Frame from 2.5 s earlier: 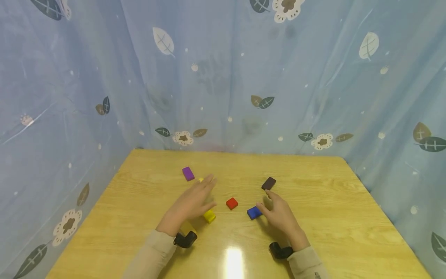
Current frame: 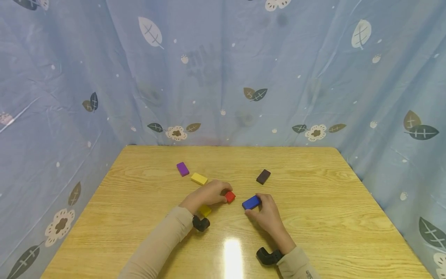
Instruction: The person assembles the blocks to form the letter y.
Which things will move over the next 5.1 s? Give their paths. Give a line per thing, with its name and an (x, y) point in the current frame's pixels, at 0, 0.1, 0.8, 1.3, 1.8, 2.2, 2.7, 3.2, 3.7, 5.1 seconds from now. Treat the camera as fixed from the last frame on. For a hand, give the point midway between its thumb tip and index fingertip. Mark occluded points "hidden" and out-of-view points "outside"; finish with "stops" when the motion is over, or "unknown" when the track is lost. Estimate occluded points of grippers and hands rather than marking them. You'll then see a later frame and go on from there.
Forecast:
small red square block: (230, 197) (231, 197) (234, 196) (238, 196) (239, 197) (240, 196) (241, 196) (242, 197) (242, 197) (247, 195)
blue rectangular block: (252, 202) (252, 202) (254, 194) (254, 190) (254, 189) (255, 189) (255, 188) stops
left hand: (231, 197) (231, 197) (236, 196) (239, 197) (241, 198) (242, 198) (243, 198) (243, 197) (243, 197) (249, 195)
right hand: (253, 203) (253, 203) (256, 195) (256, 190) (255, 189) (256, 189) (257, 188) (258, 188) (260, 186) (260, 185)

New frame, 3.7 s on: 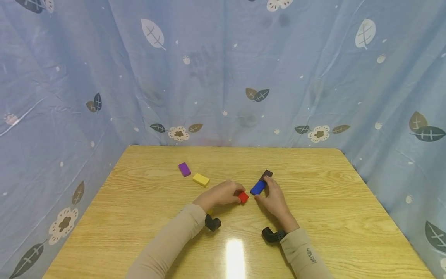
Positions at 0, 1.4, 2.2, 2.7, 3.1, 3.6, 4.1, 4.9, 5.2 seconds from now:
left hand: (245, 198) (250, 196) (252, 197) (253, 196) (254, 195) (222, 181) (201, 178) stops

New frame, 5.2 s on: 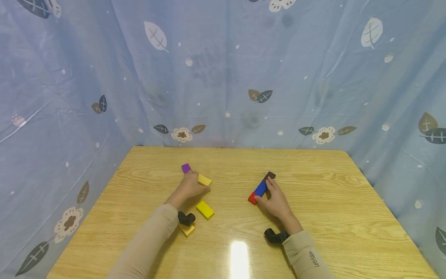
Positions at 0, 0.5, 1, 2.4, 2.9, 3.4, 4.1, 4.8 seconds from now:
pale yellow rectangular block: (204, 180) (206, 180) (209, 180) (240, 187) (244, 189) stops
left hand: (205, 182) (208, 183) (211, 184) (242, 189) (245, 193) (246, 193) (246, 193) (234, 184)

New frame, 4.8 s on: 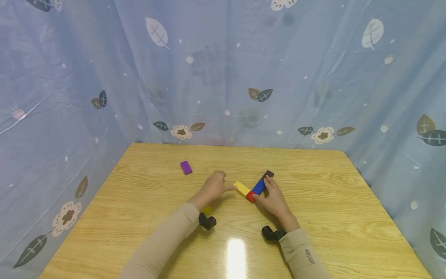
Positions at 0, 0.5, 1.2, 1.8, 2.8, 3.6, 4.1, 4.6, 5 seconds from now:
purple rectangular block: (186, 167) (186, 167) (186, 167) (187, 168) (192, 169) (210, 167) (223, 171) (228, 175) (230, 177)
left hand: (232, 182) (200, 173) (186, 169) (184, 168) (191, 169) (211, 168) (224, 173) (229, 178) (231, 179)

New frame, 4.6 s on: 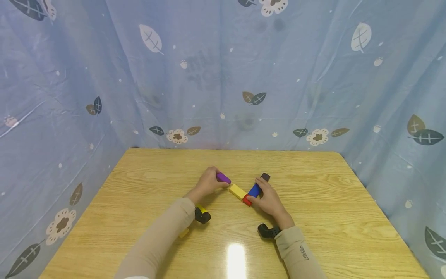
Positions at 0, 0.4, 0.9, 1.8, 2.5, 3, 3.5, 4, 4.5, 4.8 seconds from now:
bright yellow rectangular block: (201, 209) (201, 209) (201, 209) (201, 209) (201, 209) (201, 209) (199, 208) (200, 208) (206, 206) (218, 209)
left hand: (225, 180) (227, 182) (227, 183) (226, 182) (217, 179) (200, 193) (200, 213) (201, 214) (207, 210) (219, 212)

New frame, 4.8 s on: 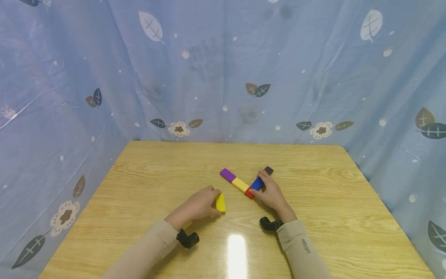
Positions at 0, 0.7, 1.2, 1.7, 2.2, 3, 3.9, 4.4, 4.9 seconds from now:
bright yellow rectangular block: (221, 203) (236, 208) (239, 206) (242, 204) stops
left hand: (221, 206) (237, 209) (240, 206) (242, 204) (243, 203) (244, 204) (238, 198) (204, 198) (182, 217)

